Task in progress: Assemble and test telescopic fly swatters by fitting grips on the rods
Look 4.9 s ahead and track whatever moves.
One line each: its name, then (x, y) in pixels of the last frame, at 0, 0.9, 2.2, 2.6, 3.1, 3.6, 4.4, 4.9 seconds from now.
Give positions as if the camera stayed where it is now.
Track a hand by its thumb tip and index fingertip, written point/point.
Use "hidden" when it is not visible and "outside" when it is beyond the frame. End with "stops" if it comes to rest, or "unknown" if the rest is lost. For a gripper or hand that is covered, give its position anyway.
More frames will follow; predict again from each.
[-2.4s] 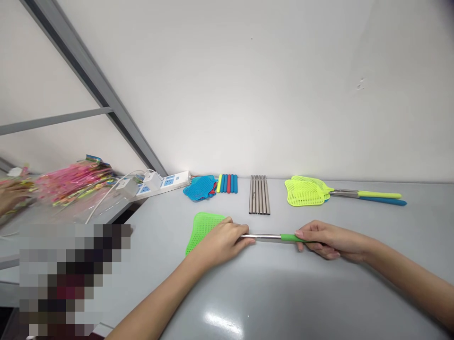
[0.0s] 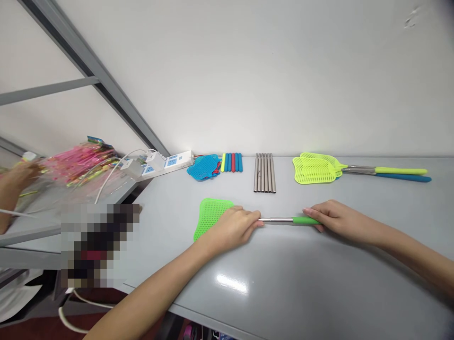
green fly swatter: (264, 219) (270, 227) (262, 219) (261, 215) (261, 213) (262, 215) (262, 217) (268, 226)
left hand: (264, 222)/(253, 228) (270, 231)/(260, 235) (267, 223)/(253, 229) (263, 219)/(250, 224) (258, 218)/(246, 222) (258, 217)/(248, 223) (259, 220)/(248, 228) (268, 230)/(256, 235)
right hand: (304, 213)/(324, 230) (305, 229)/(326, 241) (310, 229)/(300, 232) (309, 217)/(298, 219) (310, 214)/(299, 217) (309, 215)/(298, 218) (303, 215)/(317, 226) (306, 220)/(316, 238)

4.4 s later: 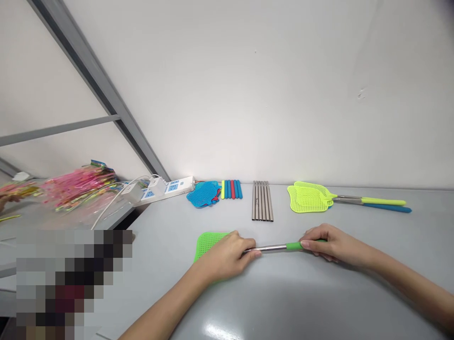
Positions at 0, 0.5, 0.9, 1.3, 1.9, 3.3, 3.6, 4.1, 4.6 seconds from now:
green fly swatter: (262, 248) (268, 259) (268, 260) (266, 251) (263, 247) (267, 256) (267, 251) (264, 232) (264, 229)
left hand: (259, 252)/(248, 261) (268, 264)/(256, 270) (271, 266)/(257, 271) (264, 254)/(251, 263) (260, 250)/(249, 261) (267, 260)/(258, 268) (268, 253)/(266, 259) (232, 209)/(234, 205) (230, 210)/(232, 213)
right hand: (302, 247)/(317, 260) (306, 253)/(318, 273) (308, 258)/(316, 279) (310, 255)/(321, 262) (306, 245)/(321, 256) (306, 250)/(318, 271) (306, 247)/(310, 268) (307, 232)/(313, 250) (307, 233)/(313, 250)

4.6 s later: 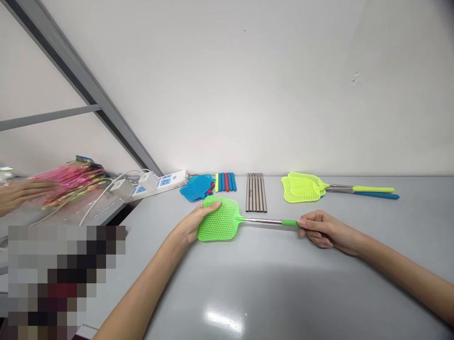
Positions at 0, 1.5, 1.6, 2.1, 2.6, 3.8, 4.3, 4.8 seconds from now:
green fly swatter: (257, 220) (265, 226) (265, 226) (266, 225) (267, 231) (276, 235) stops
left hand: (222, 203)/(225, 205) (234, 210)/(233, 214) (234, 211)/(234, 214) (233, 206)/(236, 210) (237, 211)/(238, 214) (247, 217)/(245, 223) (247, 221)/(246, 226) (249, 222)/(247, 227)
right hand: (299, 222)/(305, 238) (302, 227)/(313, 243) (303, 227)/(315, 243) (301, 230)/(306, 239) (301, 235)/(318, 245) (305, 237)/(317, 253) stops

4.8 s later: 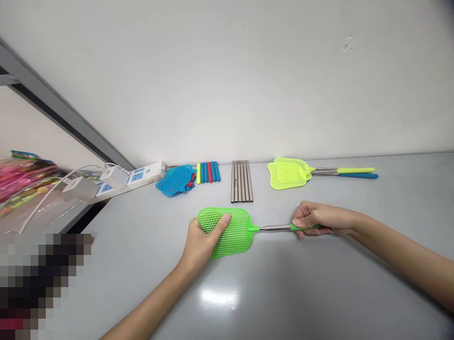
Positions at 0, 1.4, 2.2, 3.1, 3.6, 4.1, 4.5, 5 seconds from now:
green fly swatter: (264, 229) (259, 225) (257, 222) (257, 217) (257, 218) (259, 220) (259, 219) (259, 213)
left hand: (232, 216)/(231, 222) (222, 207)/(227, 213) (220, 205)/(225, 208) (217, 201)/(223, 207) (215, 199)/(220, 207) (202, 199)/(208, 220) (203, 199)/(206, 219) (222, 205)/(229, 209)
right hand: (292, 226)/(304, 240) (287, 228)/(309, 228) (281, 222)/(295, 235) (281, 218)/(285, 228) (282, 217)/(285, 225) (286, 217)/(288, 227) (285, 218)/(283, 223) (286, 220)/(282, 217)

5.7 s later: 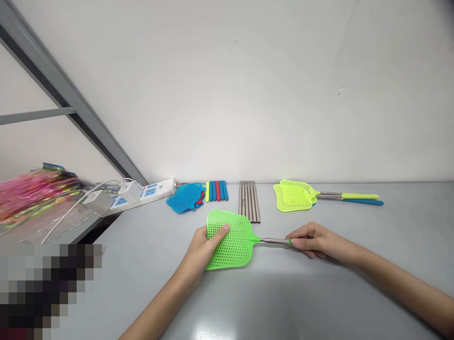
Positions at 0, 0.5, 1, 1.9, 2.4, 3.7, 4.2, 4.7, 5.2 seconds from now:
green fly swatter: (265, 240) (266, 240) (270, 220) (323, 192) (312, 188) stops
blue fly swatter head: (184, 197) (184, 197) (184, 197) (184, 197) (184, 197) (182, 194) (197, 209) (220, 246) (234, 255)
left hand: (230, 224)/(234, 229) (227, 221)/(230, 226) (224, 219)/(225, 230) (198, 212)/(193, 203) (195, 210)/(193, 202) (185, 207)/(188, 198) (212, 221)/(212, 198) (276, 299)/(249, 232) (283, 285)/(261, 235)
right hand: (291, 243)/(292, 256) (301, 254)/(298, 259) (314, 210)/(315, 217) (361, 177)/(361, 181) (364, 177)/(363, 178) (341, 179)/(341, 185) (289, 222)/(276, 217) (272, 231)/(259, 213) (265, 229)/(254, 217)

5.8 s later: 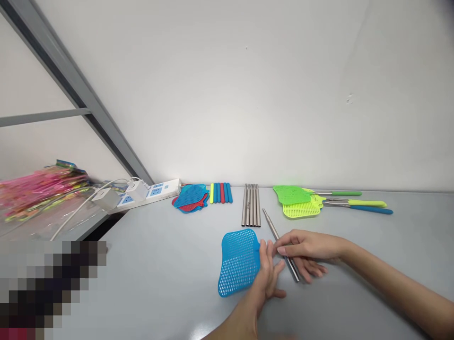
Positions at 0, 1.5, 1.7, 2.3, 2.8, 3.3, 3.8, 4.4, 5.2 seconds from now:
blue fly swatter head: (239, 261) (233, 257) (232, 257) (232, 258) (231, 259) (231, 261) (230, 261) (226, 263) (226, 263)
telescopic metal rod: (281, 245) (292, 244) (290, 244) (291, 245) (290, 246) stops
left hand: (303, 288)/(286, 236) (255, 257)/(258, 251) (255, 253)/(257, 251) (253, 252)/(255, 252) (253, 253)/(257, 253) (254, 253)/(258, 253) (255, 252)/(259, 254) (216, 214)/(220, 219) (218, 215)/(224, 229)
right hand: (279, 250)/(274, 262) (291, 244)/(288, 245) (287, 247)/(284, 246) (286, 248)/(283, 248) (283, 248)/(283, 248) (281, 250)/(281, 252) (276, 241)/(276, 247) (299, 211)/(296, 221) (296, 212)/(295, 223)

